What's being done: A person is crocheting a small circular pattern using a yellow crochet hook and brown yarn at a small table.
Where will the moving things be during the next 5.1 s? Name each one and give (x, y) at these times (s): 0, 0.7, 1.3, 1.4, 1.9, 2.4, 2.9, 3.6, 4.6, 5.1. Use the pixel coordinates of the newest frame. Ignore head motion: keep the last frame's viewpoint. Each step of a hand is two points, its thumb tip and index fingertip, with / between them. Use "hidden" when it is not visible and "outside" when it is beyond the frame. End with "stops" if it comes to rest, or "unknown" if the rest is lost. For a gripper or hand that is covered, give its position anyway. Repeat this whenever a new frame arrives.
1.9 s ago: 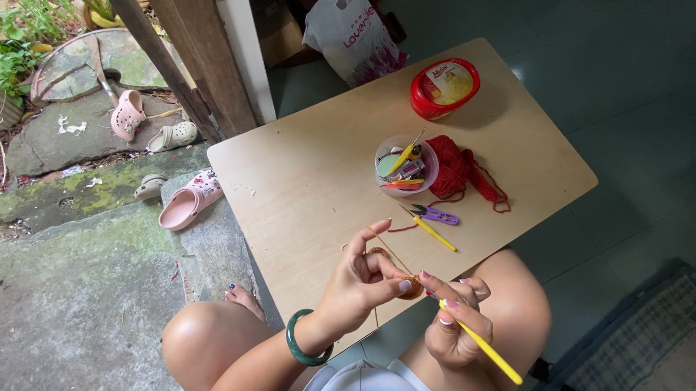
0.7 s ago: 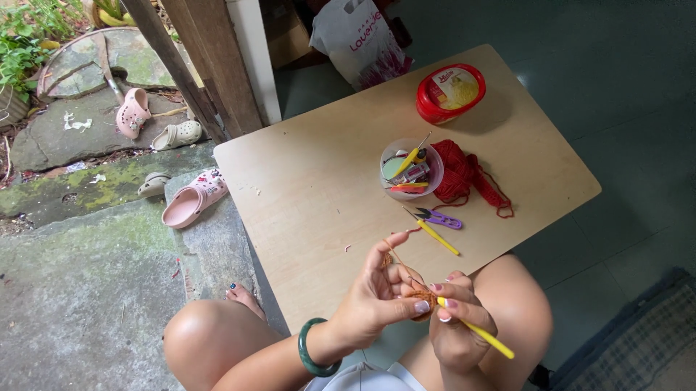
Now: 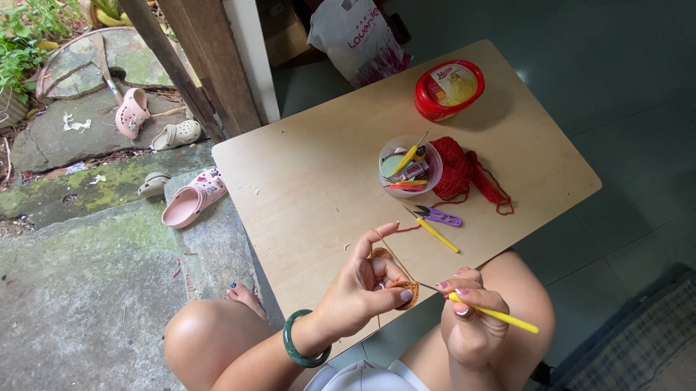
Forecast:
yellow crochet hook: (478, 308) (478, 306) (464, 303) (466, 305) (477, 291) (483, 306) (469, 333) (456, 342) (479, 308) (462, 328)
brown crochet circle with working yarn: (405, 294) (397, 288) (420, 301) (421, 298) (420, 296) (409, 301) (409, 294) (422, 302) (413, 289) (425, 311)
left hand: (408, 294)/(398, 227) (392, 293)/(406, 243) (422, 301)/(414, 251) (428, 304)/(412, 247) (417, 292)/(407, 234) (407, 290)/(398, 236) (408, 287)/(391, 239) (422, 303)/(410, 242) (412, 282)/(398, 228) (426, 308)/(418, 249)
right hand: (456, 303)/(461, 300) (455, 303)/(456, 297) (442, 301)/(445, 291) (443, 300)/(447, 294) (461, 293)/(458, 286) (459, 302)/(458, 299) (446, 318)/(446, 314) (440, 311)/(440, 316) (456, 303)/(457, 295) (450, 311)/(439, 316)

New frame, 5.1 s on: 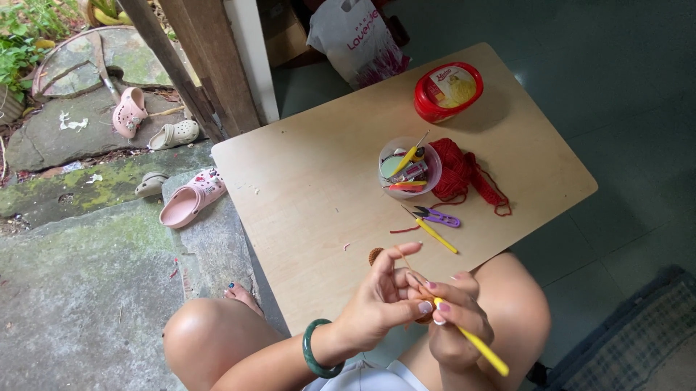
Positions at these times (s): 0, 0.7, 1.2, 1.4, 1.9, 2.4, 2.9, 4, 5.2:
yellow crochet hook: (461, 328) (473, 312) (479, 301) (474, 289) (475, 303) (487, 292) (477, 300) (481, 318) (454, 346)
brown crochet circle with working yarn: (424, 311) (411, 300) (402, 301) (402, 302) (420, 299) (412, 299) (419, 306) (411, 293) (425, 306)
left hand: (425, 308)/(418, 250) (417, 296)/(408, 231) (409, 299)/(410, 238) (408, 300)/(416, 248) (419, 294)/(410, 244) (410, 288)/(408, 243) (417, 295)/(413, 249) (410, 286)/(404, 243) (423, 307)/(422, 249)
right hand: (449, 311)/(438, 316) (454, 307)/(457, 305) (460, 304)/(459, 298) (465, 293)/(459, 288) (456, 300)/(455, 294) (473, 295)/(468, 290) (460, 303)/(457, 299) (458, 306)/(454, 306) (442, 318)/(441, 319)

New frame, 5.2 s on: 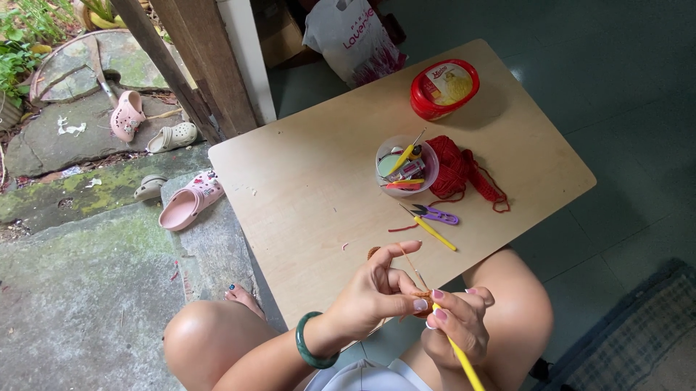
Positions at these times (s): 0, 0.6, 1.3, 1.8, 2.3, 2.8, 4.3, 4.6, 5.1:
yellow crochet hook: (452, 343) (473, 321) (466, 318) (463, 317) (478, 305) (479, 303) (479, 289) (485, 296) (468, 341)
brown crochet circle with working yarn: (423, 304) (400, 282) (414, 292) (425, 295) (408, 283) (403, 285) (417, 301) (411, 299) (414, 287)
left hand: (421, 305)/(419, 247) (397, 283)/(402, 236) (418, 294)/(412, 243) (417, 294)/(418, 250) (408, 279)/(402, 237) (404, 278)/(403, 240) (413, 289)/(411, 250) (408, 288)/(405, 250) (410, 287)/(404, 259)
right hand: (440, 315)/(439, 317) (452, 307)/(454, 298) (447, 307)/(449, 304) (452, 310)/(445, 311) (459, 300)/(465, 294) (459, 299)/(461, 296) (465, 292)/(463, 288) (468, 294)/(463, 291) (450, 322)/(448, 319)

